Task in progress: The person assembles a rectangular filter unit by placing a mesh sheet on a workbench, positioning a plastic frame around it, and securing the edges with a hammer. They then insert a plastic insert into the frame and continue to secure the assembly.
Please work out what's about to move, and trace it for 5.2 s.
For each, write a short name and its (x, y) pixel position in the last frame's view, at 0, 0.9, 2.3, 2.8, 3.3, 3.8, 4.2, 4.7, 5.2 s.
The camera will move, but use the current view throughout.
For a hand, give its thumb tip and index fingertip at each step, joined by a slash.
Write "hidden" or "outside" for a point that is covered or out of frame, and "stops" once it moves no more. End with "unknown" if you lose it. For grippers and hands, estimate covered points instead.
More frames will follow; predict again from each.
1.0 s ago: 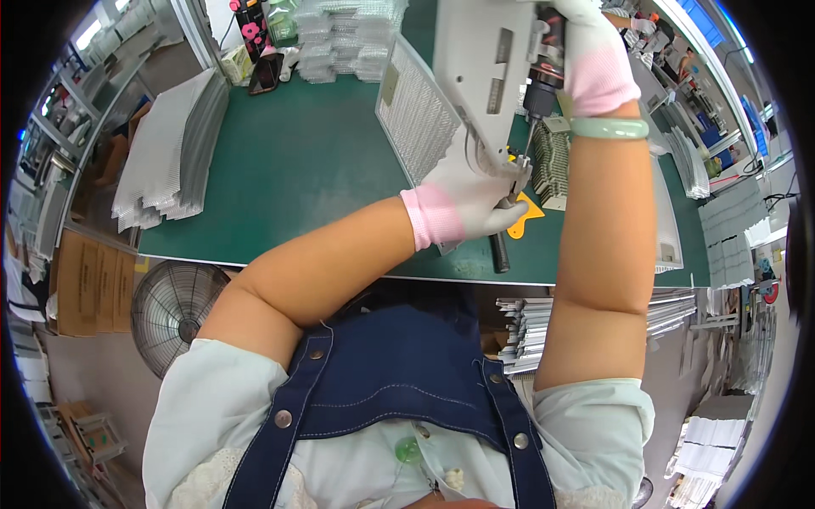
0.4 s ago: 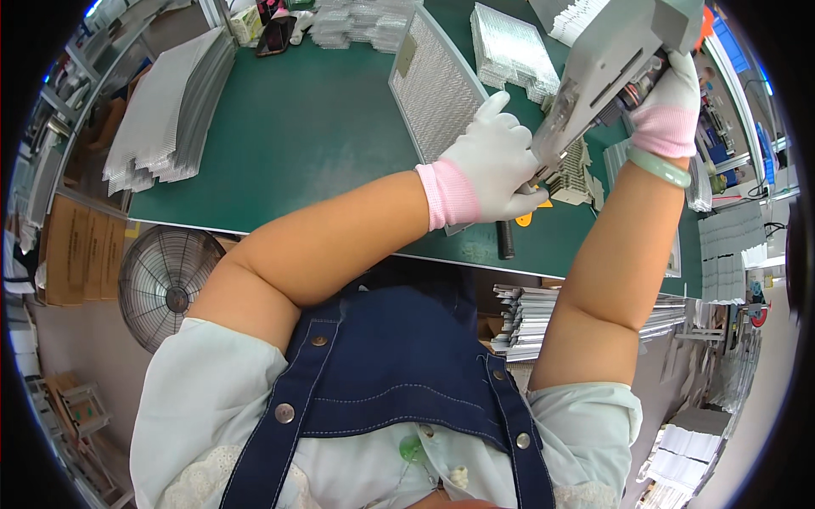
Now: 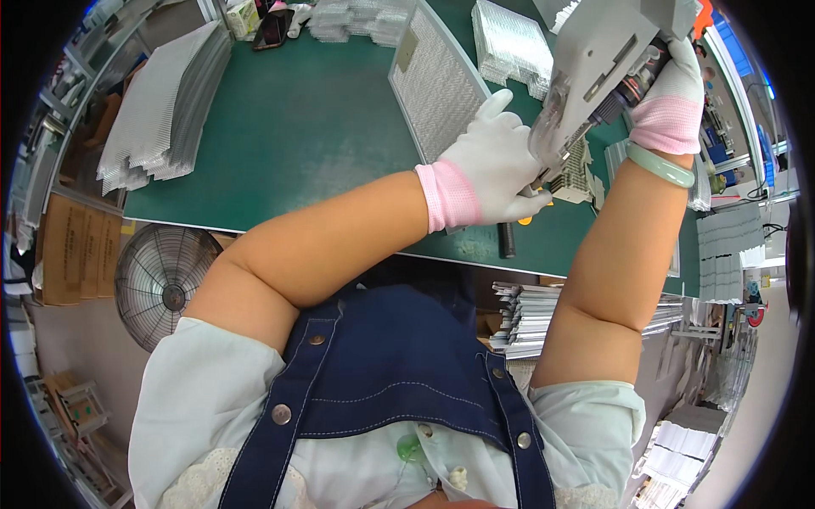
metal-framed mesh filter: (439, 97) (454, 96) (365, 203) (473, 327) (475, 322) (482, 261) (476, 257) (466, 259) (468, 271)
orange power screwdriver with gray screw feeder: (614, 61) (654, 72) (659, 170) (604, 145) (570, 146) (674, 131) (665, 121) (648, 115) (631, 111)
left hand: (537, 201)/(545, 161) (544, 199)/(529, 172) (336, 129)/(313, 119) (418, 321)/(420, 314) (421, 319)/(427, 315) (466, 226)/(454, 215) (455, 221)/(443, 213) (460, 231)/(442, 218) (461, 241)/(451, 222)
right hand: (667, 31)/(651, 16) (692, 67)/(657, 41) (725, 150)/(717, 142) (657, 119)/(665, 124) (643, 107)/(645, 103) unknown

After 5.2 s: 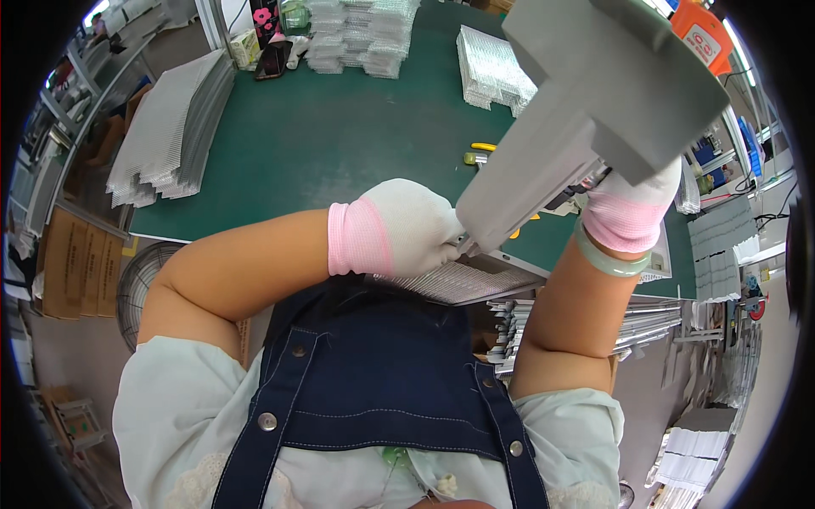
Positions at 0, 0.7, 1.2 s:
metal-framed mesh filter: (458, 277) (470, 184) (649, 205)
orange power screwdriver with gray screw feeder: (592, 115) (616, 87) hidden
left hand: (451, 249)/(441, 233) (356, 126)/(376, 96) (451, 284)/(485, 234)
right hand: (656, 64)/(626, 43) (677, 93)/(702, 89) (662, 267)/(661, 262)

